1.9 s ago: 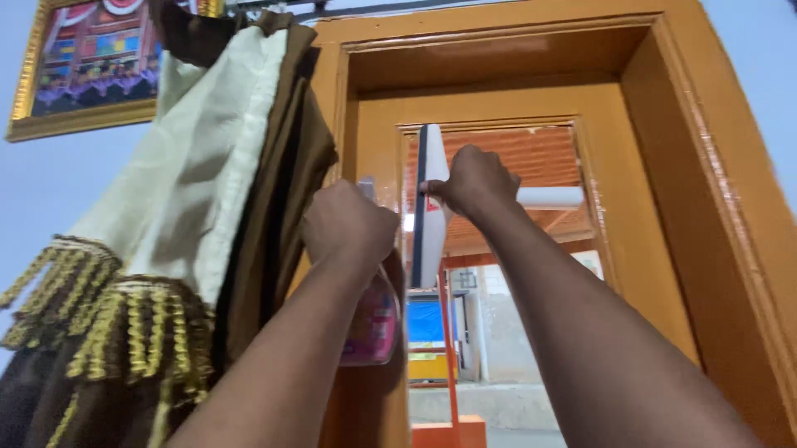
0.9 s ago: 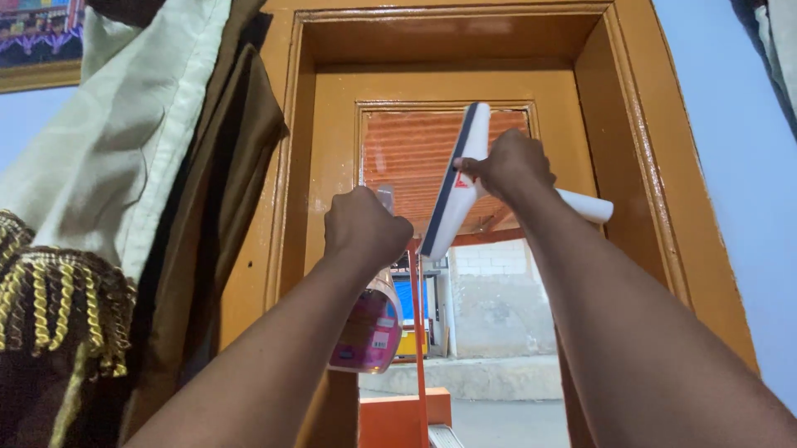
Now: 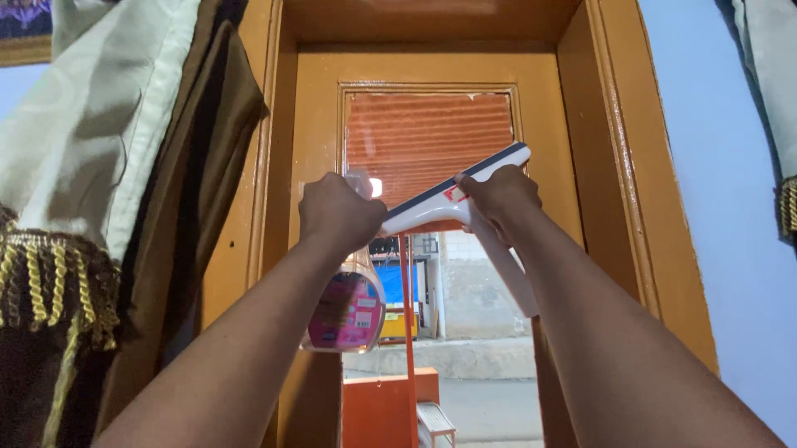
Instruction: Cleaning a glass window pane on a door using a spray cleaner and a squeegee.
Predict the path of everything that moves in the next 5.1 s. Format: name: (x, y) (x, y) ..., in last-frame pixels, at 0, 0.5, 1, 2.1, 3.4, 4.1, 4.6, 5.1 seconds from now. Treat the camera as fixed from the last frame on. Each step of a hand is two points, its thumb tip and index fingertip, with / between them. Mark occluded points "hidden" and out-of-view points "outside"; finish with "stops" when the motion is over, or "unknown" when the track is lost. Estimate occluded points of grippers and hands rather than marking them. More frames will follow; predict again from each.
white squeegee: (463, 209) (454, 248) (440, 188) (427, 125) (434, 296) (469, 339) (439, 178) (425, 120)
spray bottle with pink label: (350, 284) (352, 284) (342, 266) (352, 229) (366, 391) (351, 422) (354, 267) (346, 238)
left hand: (377, 210)/(356, 209) (372, 206)/(355, 205) (369, 182)/(343, 183) (366, 151)/(346, 153) (384, 269)/(347, 267) (380, 280)/(344, 279) (371, 171)/(340, 170) (361, 157)/(332, 153)
right hand: (456, 176)/(477, 195) (458, 215)/(454, 244) (448, 158)/(440, 189) (427, 95)/(421, 117) (441, 267)/(420, 311) (471, 305)/(467, 355) (420, 162)/(428, 183) (407, 111)/(425, 149)

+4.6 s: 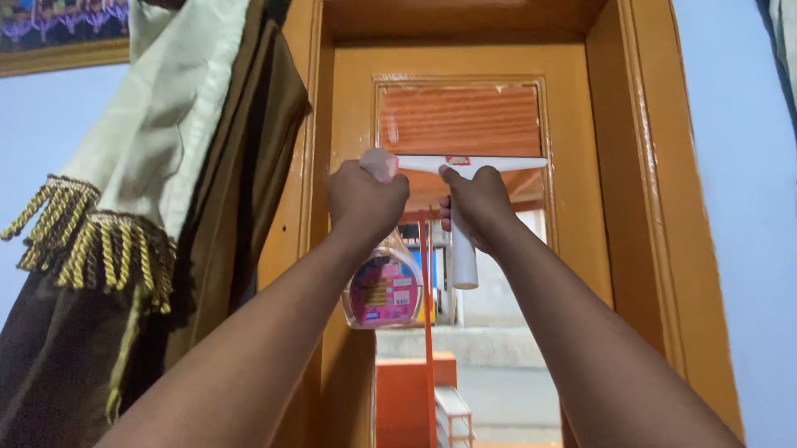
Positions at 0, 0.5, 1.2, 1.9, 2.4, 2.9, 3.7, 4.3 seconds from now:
white squeegee: (460, 182) (449, 125) (440, 139) (448, 236) (467, 323) (473, 396) (459, 169) (454, 136)
spray bottle with pink label: (384, 261) (376, 234) (366, 249) (358, 345) (377, 441) outside (365, 294) (375, 272)
left hand: (399, 178)/(371, 175) (389, 163)/(363, 157) (381, 180)/(370, 181) (376, 265)/(348, 260) (405, 346)/(389, 344) (393, 370)/(381, 362) (390, 224)/(368, 217) (392, 207)/(382, 207)
right hand: (443, 168)/(450, 186) (432, 117)/(448, 151) (420, 140)/(443, 163) (427, 238)/(464, 254) (443, 327)/(491, 342) (448, 400)/(497, 416) (444, 160)/(467, 188) (438, 134)/(464, 153)

